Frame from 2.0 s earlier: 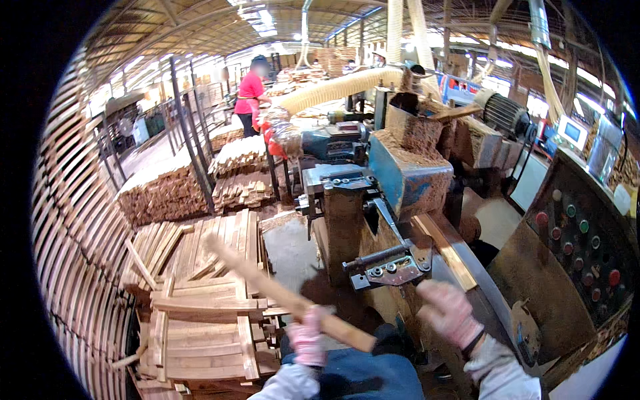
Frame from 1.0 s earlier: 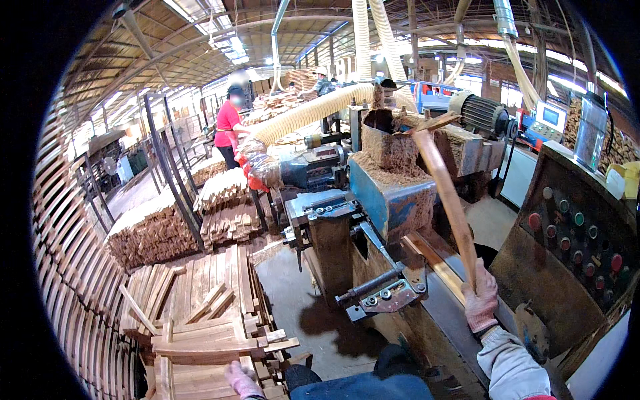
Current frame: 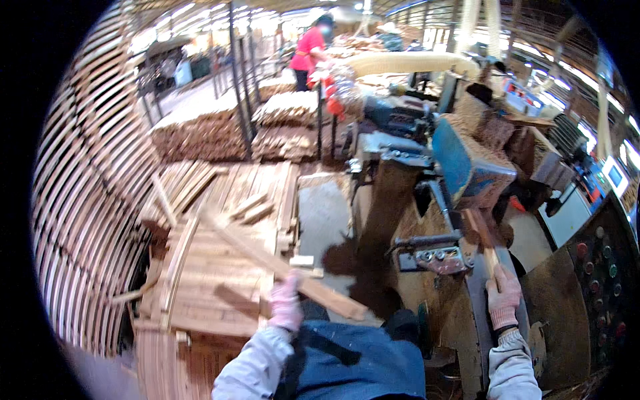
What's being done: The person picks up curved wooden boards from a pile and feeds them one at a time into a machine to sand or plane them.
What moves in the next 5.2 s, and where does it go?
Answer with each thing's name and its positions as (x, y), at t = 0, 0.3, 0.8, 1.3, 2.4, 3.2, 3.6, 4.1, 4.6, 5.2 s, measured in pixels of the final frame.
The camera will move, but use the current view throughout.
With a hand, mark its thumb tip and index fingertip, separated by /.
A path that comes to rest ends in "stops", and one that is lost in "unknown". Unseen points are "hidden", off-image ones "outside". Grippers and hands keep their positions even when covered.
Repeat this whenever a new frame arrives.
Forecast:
curved wooden board: (487, 248) (470, 233) hidden hidden hidden hidden hidden hidden hidden hidden
curved wooden board: (280, 268) (400, 253) (494, 311) (480, 244) hidden hidden hidden hidden hidden hidden
curved wooden board: (280, 263) (404, 248) (518, 305) (491, 225) (491, 247) hidden hidden hidden hidden hidden
curved wooden board: hidden hidden hidden hidden (434, 240) (491, 252) (488, 229) hidden hidden hidden
curved wooden board: hidden hidden hidden hidden (448, 236) (514, 197) (497, 291) (495, 256) (491, 246) hidden
curved wooden board: hidden hidden hidden hidden hidden hidden hidden (271, 261) (480, 289) (497, 271)
curved wooden board: hidden hidden hidden hidden hidden hidden hidden (279, 260) (481, 286) (537, 228)
left hand: (290, 274)/(294, 276) (445, 310)/(441, 299) (231, 272)/(217, 261) (228, 272)/(217, 263) (451, 329)/(442, 298) (292, 310)/(271, 286) (266, 284)/(252, 278) (284, 288)/(272, 269) (452, 320)/(440, 287) (213, 318)/(206, 319)
right hand: (488, 285)/(494, 269) (453, 354)/(470, 316) (510, 381)/(527, 364) (494, 319)/(513, 296) (451, 361)/(476, 322) (499, 284)/(519, 265) (491, 371)/(507, 343) (493, 304)/(500, 285) (477, 382)/(498, 350) (516, 315)/(536, 292)

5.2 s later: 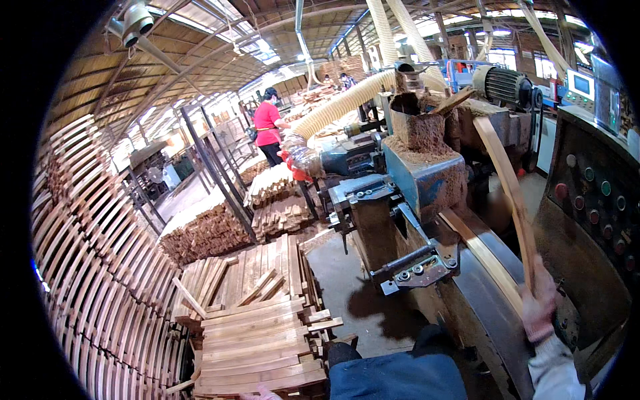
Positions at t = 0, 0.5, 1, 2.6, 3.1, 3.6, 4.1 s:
curved wooden board: (485, 260) (463, 230) hidden hidden hidden hidden hidden
curved wooden board: (513, 197) (486, 289) (476, 250) hidden hidden hidden hidden
curved wooden board: hidden hidden (266, 379) (470, 241) hidden hidden hidden
curved wooden board: hidden hidden (266, 375) (482, 265) (479, 256) (458, 238) hidden
curved wooden board: hidden hidden hidden hidden (293, 375) (416, 293) (501, 296)
curved wooden board: hidden hidden hidden hidden (292, 369) (418, 289) (525, 257)
left hand: (258, 378)/(254, 381) (249, 380)/(253, 381) (280, 388)/(265, 377) (244, 375)/(250, 379) (256, 378)/(263, 376) (443, 321)/(449, 314) (326, 352)/(335, 351)
right hand: (528, 291)/(538, 260) (521, 362)/(527, 333) (502, 297)/(502, 281) (515, 349)/(528, 315) (512, 314)/(510, 295) (482, 371)/(490, 337) (541, 356)/(560, 325)

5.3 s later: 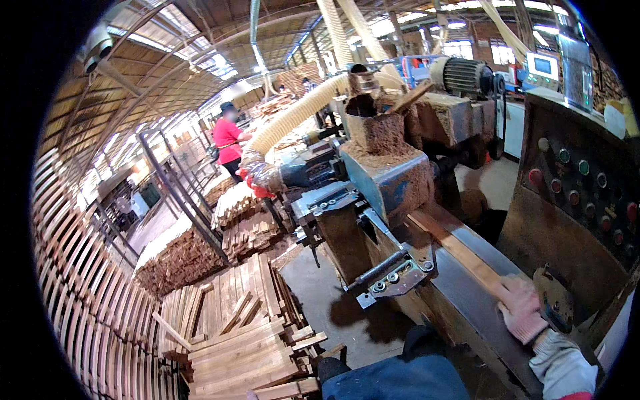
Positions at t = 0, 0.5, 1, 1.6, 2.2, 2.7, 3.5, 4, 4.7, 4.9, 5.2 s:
curved wooden board: (462, 255) (445, 242) (445, 242) hidden hidden hidden hidden hidden hidden hidden hidden
curved wooden board: (282, 394) (392, 299) (488, 297) hidden hidden hidden hidden hidden hidden hidden hidden
curved wooden board: (280, 389) (393, 296) (496, 276) (441, 244) (456, 251) (427, 228) hidden hidden hidden hidden hidden
curved wooden board: hidden hidden hidden hidden (261, 385) (424, 291) (440, 233) (423, 216) hidden hidden hidden
curved wooden board: hidden hidden hidden hidden (260, 380) (423, 288) (433, 171) (493, 287) (425, 242) (425, 242) hidden
curved wooden board: hidden hidden hidden hidden hidden (238, 385) (245, 379) (257, 372) (317, 331) (453, 304) (487, 296)
curved wooden board: hidden hidden hidden hidden hidden (238, 379) (244, 374) (265, 362) (339, 313) (463, 294) (508, 269)
left hand: outside/(254, 394) (437, 330)/(438, 322) (321, 366)/(326, 365) (253, 379)/(255, 377) (286, 384)/(271, 375) (451, 331)/(453, 320) (258, 375)/(263, 379) (249, 371)/(257, 370) (399, 322)/(400, 316) (452, 331)/(452, 319) (383, 355)/(387, 349)
right hand: (502, 305)/(500, 291) (461, 370)/(464, 331) (534, 352)/(542, 319) (489, 320)/(497, 286) (495, 286)/(492, 271) (490, 365)/(493, 329) (466, 250)/(477, 222) (533, 370)/(538, 348) (449, 355)/(445, 317) (519, 367)/(527, 333) (541, 353)/(553, 321)

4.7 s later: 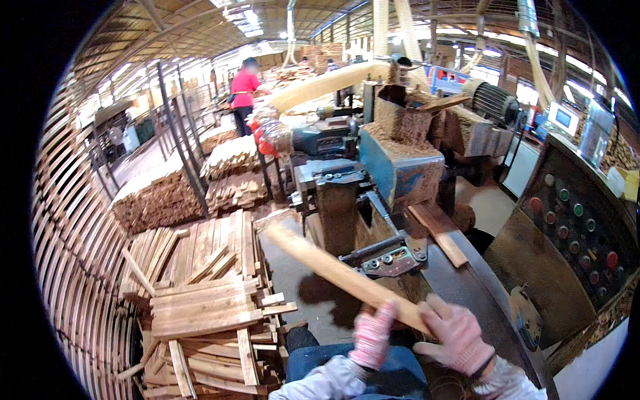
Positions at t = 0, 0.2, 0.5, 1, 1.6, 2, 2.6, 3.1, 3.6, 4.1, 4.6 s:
curved wooden board: (345, 281) (453, 288) (474, 294) (431, 245) hidden hidden hidden hidden hidden hidden hidden
curved wooden board: (348, 275) (459, 284) (495, 276) (455, 194) (454, 270) (426, 246) hidden hidden hidden hidden hidden
curved wooden board: (208, 329) (208, 329) (208, 329) (208, 329) (215, 331) (285, 306) (474, 305) (444, 242) (422, 212) hidden hidden
curved wooden board: (208, 323) (208, 323) (208, 323) (208, 323) (212, 326) (276, 303) (489, 294) (444, 195) (466, 284) (414, 224) (414, 224)
curved wooden board: hidden hidden hidden hidden hidden (207, 319) (207, 319) (205, 326) (207, 327) (285, 289) (473, 322)
curved wooden board: hidden hidden hidden (206, 314) (206, 314) (206, 314) (206, 314) (205, 319) (208, 319) (278, 283) (490, 314)
left hand: (387, 303)/(386, 299) (434, 322)/(432, 312) (359, 335)/(361, 331) (246, 329)/(250, 335) (211, 322)/(216, 327) (312, 308)/(314, 313) (310, 318)/(310, 317) (206, 321)/(205, 326) (204, 314)/(205, 318) (312, 296)/(312, 297) (341, 298)/(341, 294)
right hand: (428, 344)/(433, 306) (488, 370)/(499, 340) (506, 364)/(522, 337) (483, 283)/(494, 260) (501, 335)/(503, 317) (428, 310)/(423, 280) (513, 373)/(528, 344) (475, 275)/(486, 251) (509, 359)/(509, 336) (443, 285)/(436, 262) (510, 386)/(528, 358)

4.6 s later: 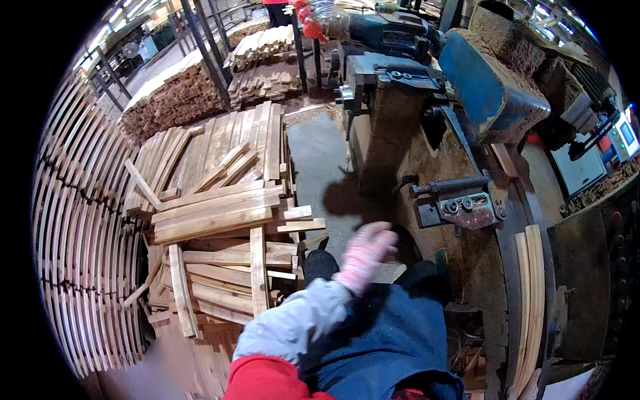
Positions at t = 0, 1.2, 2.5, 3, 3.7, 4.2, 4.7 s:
curved wooden board: (522, 310) (499, 152) hidden hidden hidden hidden hidden
curved wooden board: (535, 305) (534, 248) hidden hidden hidden hidden hidden
curved wooden board: (214, 230) (229, 238) (528, 219) hidden hidden hidden hidden
curved wooden board: (213, 223) (229, 233) (584, 202) (550, 234) (519, 193) (527, 177) hidden
curved wooden board: hidden hidden (207, 202) (201, 223) (238, 129) (514, 252) (532, 252)
curved wooden board: (212, 197) (212, 197) (206, 194) (199, 216) (216, 134) (536, 265) (584, 248)
left hand: (390, 236)/(388, 227) (229, 233)/(232, 233) (253, 191)/(237, 183) (256, 209)/(237, 207) (238, 165)/(217, 146) (517, 213)/(500, 203) (256, 239)/(260, 239)
right hand: (516, 385)/(541, 365) (530, 337)/(539, 320) (554, 289)/(574, 276) (529, 344)/(549, 326) (522, 248)/(531, 224) (507, 359)/(543, 329) (535, 333)/(563, 313)

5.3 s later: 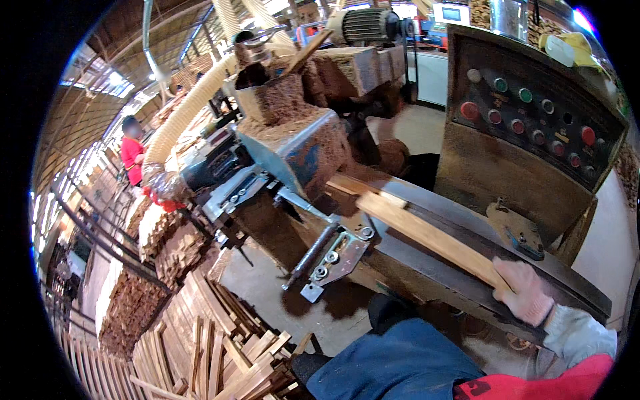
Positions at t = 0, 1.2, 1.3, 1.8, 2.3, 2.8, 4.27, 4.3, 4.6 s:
curved wooden board: (433, 240) (348, 195) (348, 195) hidden hidden hidden hidden hidden hidden
curved wooden board: hidden (454, 260) (456, 259) (383, 198) (350, 178) hidden hidden hidden hidden
curved wooden board: hidden (457, 255) (459, 239) (343, 143) (455, 241) (382, 226) hidden hidden hidden
curved wooden board: hidden (238, 393) (238, 393) (234, 392) (235, 390) (263, 359) (400, 211) stops
curved wooden board: hidden (235, 389) (235, 389) (231, 388) (232, 387) (245, 378) (441, 208) (444, 214) (413, 145)
left hand: (223, 393)/(230, 392) (358, 313)/(354, 302) (330, 333)/(328, 325) (239, 394)/(246, 396) (228, 386)/(233, 384) (283, 348)/(286, 345) outside outside outside
right hand: (499, 295)/(497, 263) (526, 315)/(529, 282) (523, 305)/(530, 271) (431, 220)/(431, 188) (528, 290)/(526, 272) (415, 273)/(392, 253) (520, 288)/(522, 256) (523, 294)/(526, 261) (481, 251)/(488, 216)

